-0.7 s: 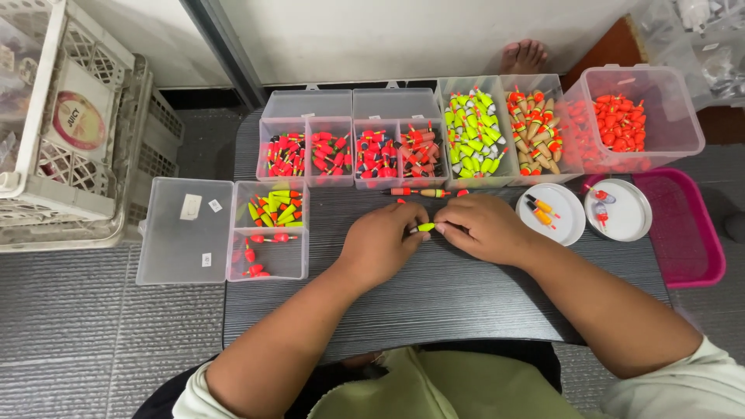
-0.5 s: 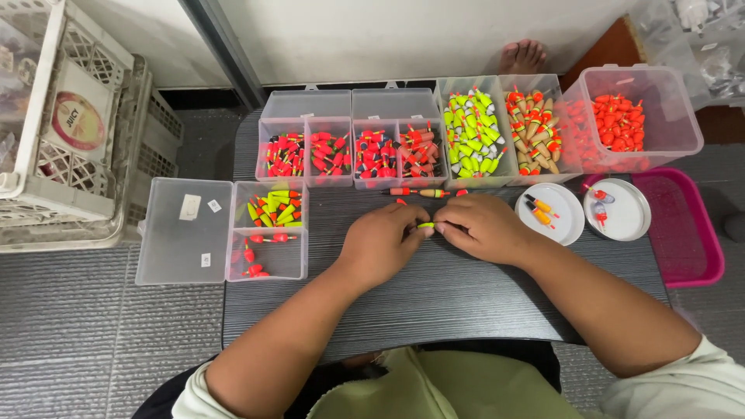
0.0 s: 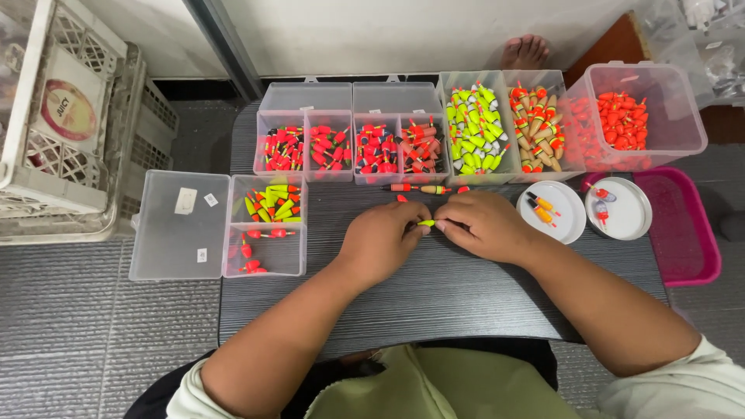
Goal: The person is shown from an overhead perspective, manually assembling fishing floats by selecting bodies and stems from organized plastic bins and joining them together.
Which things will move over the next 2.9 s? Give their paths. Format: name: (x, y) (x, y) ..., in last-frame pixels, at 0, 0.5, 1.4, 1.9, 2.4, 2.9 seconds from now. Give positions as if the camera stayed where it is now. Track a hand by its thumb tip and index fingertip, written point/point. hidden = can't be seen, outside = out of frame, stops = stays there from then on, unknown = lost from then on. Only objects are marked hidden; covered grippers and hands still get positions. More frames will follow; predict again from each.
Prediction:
yellow-green fishing float: (426, 222) (424, 228) (436, 210) (533, 91) stops
tan fishing float with striped orange tip: (433, 190) (433, 190) (433, 190) (431, 190) (433, 207) (435, 224)
right hand: (439, 224)/(437, 223) (438, 225)/(434, 223) (452, 213)/(447, 208) (446, 208)/(442, 188) (438, 230)/(436, 213) (439, 232)/(445, 225)

